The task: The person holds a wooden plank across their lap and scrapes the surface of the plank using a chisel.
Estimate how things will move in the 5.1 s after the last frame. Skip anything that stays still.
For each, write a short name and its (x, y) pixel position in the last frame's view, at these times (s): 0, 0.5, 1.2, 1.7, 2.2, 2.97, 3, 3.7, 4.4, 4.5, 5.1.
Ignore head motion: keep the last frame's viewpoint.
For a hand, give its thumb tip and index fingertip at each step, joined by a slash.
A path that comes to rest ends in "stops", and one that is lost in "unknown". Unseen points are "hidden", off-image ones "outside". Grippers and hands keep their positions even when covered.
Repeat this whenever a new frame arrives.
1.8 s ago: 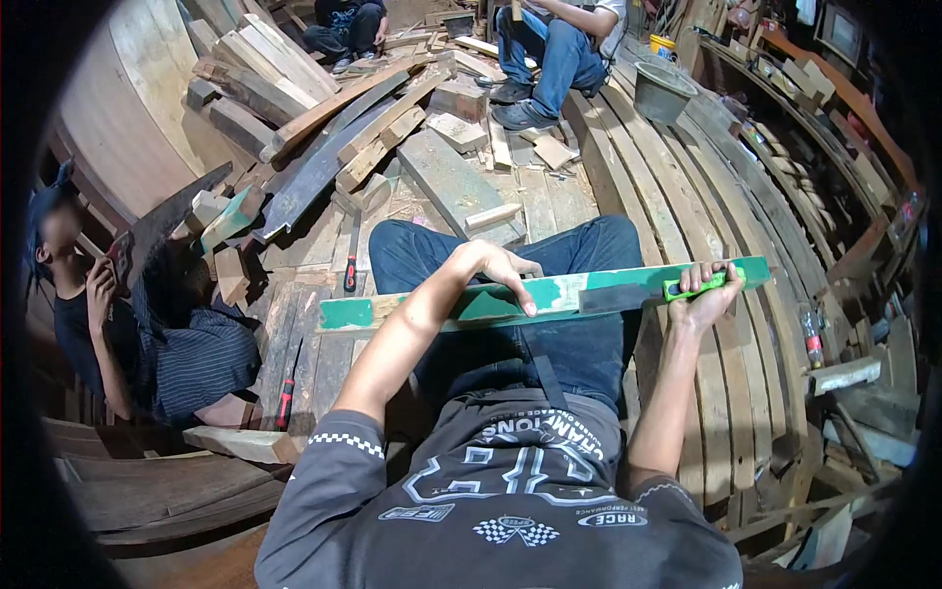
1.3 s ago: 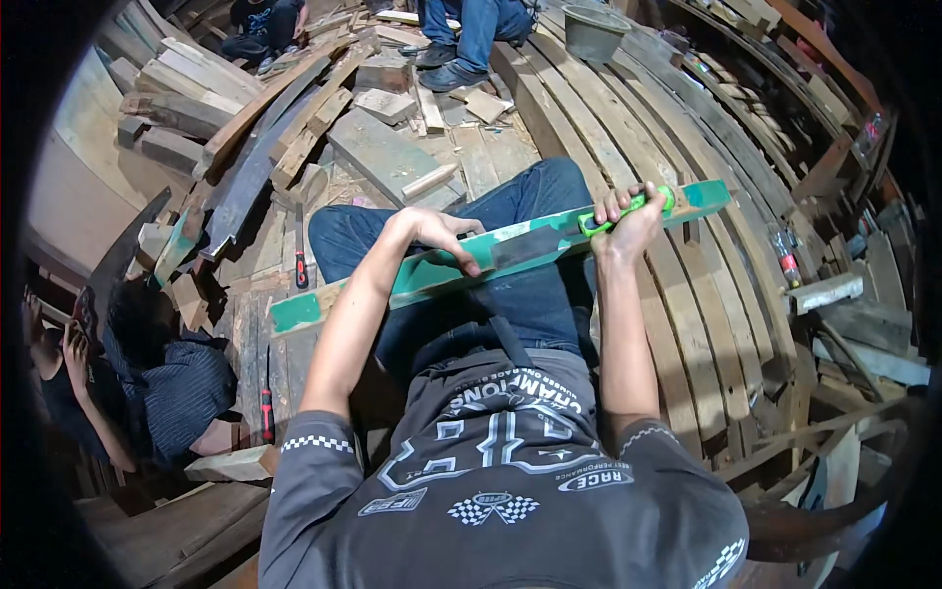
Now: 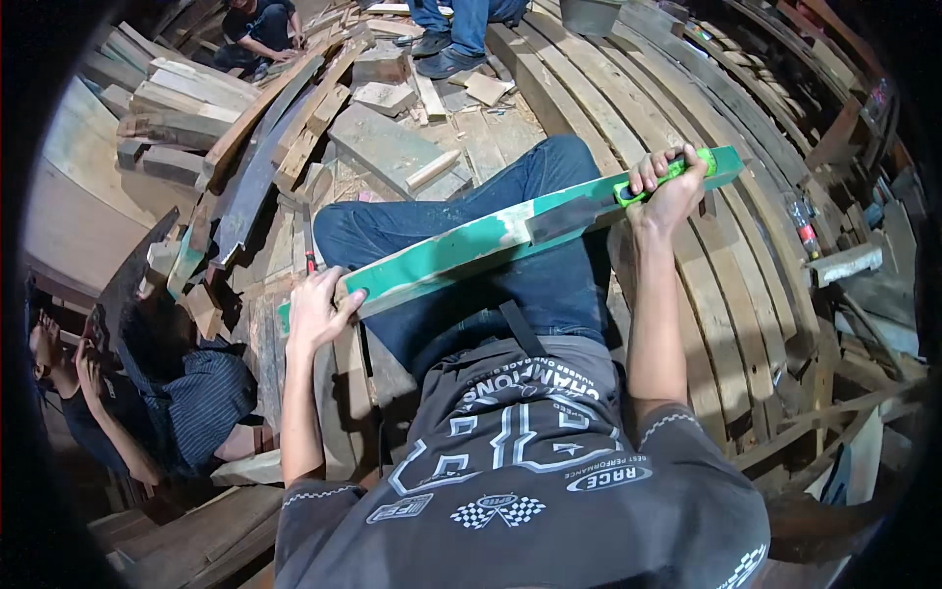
chisel with green handle: (618, 199) (606, 201) (604, 206) (582, 218) (618, 238) (537, 308) (537, 309) (532, 290) (518, 294) (520, 297) (515, 304)
left hand: (368, 295)/(346, 271) (380, 304)/(348, 265) (380, 304)/(348, 272) (380, 303)/(347, 273) (383, 303)/(348, 275) (384, 302)/(349, 276) (385, 302)/(349, 275) (387, 305)/(354, 249) (506, 282)/(498, 200) (510, 280)/(497, 204) (513, 271)/(493, 210)
right hand: (692, 140)/(673, 150) (683, 147)/(662, 157) (678, 160)/(658, 164) (668, 166)/(646, 174) (694, 218)/(690, 221) (500, 360)/(523, 353) (499, 362)/(521, 355) (475, 350)/(502, 334) (459, 366)/(500, 347) (460, 372)/(504, 352) (453, 375)/(490, 356)

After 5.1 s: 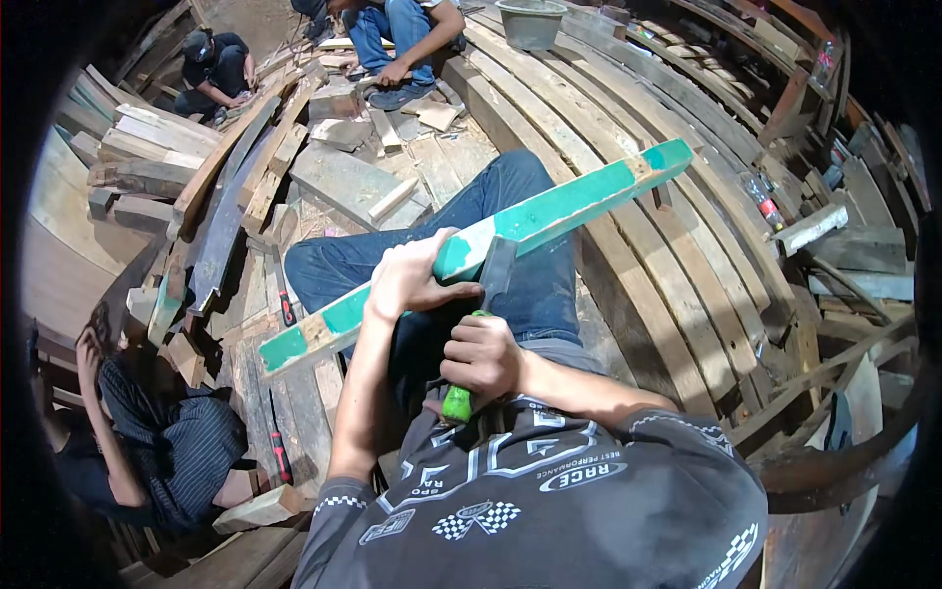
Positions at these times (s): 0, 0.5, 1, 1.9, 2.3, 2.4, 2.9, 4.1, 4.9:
right hand: (433, 393)/(465, 369) (432, 390)/(468, 366) (432, 384)/(467, 357) (435, 384)/(470, 360) (434, 375)/(467, 354) (434, 374)/(467, 352) (431, 381)/(462, 355) (436, 381)/(463, 356) (439, 379)/(464, 356)

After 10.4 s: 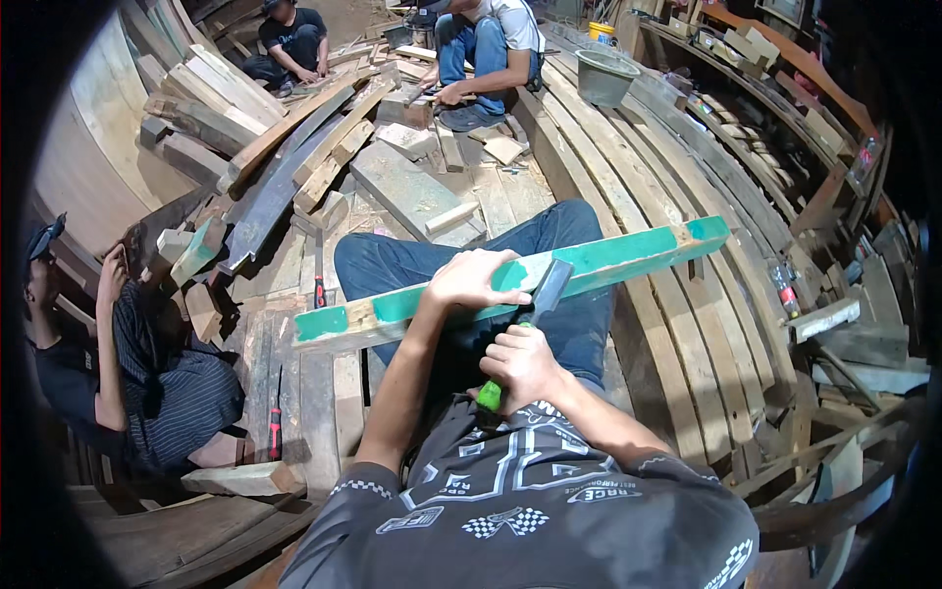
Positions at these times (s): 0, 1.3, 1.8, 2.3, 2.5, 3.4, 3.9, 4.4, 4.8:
right hand: (478, 388)/(504, 371) (498, 382)/(498, 359) (498, 386)/(492, 365) (487, 384)/(494, 361) (485, 387)/(503, 367) (488, 400)/(509, 379) (485, 398)/(507, 377) (486, 401)/(511, 382) (488, 392)/(512, 373)

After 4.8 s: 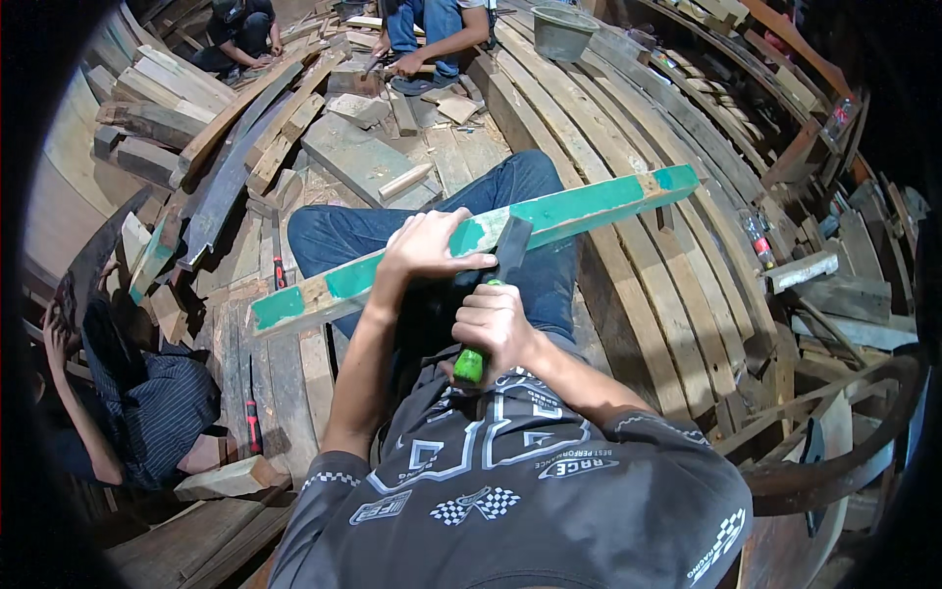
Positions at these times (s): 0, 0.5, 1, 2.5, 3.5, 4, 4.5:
right hand: (453, 360)/(474, 338) (455, 360)/(477, 338) (459, 353)/(482, 329) (470, 363)/(484, 333) (477, 368)/(489, 334) (483, 369)/(491, 328) (473, 365)/(484, 332)

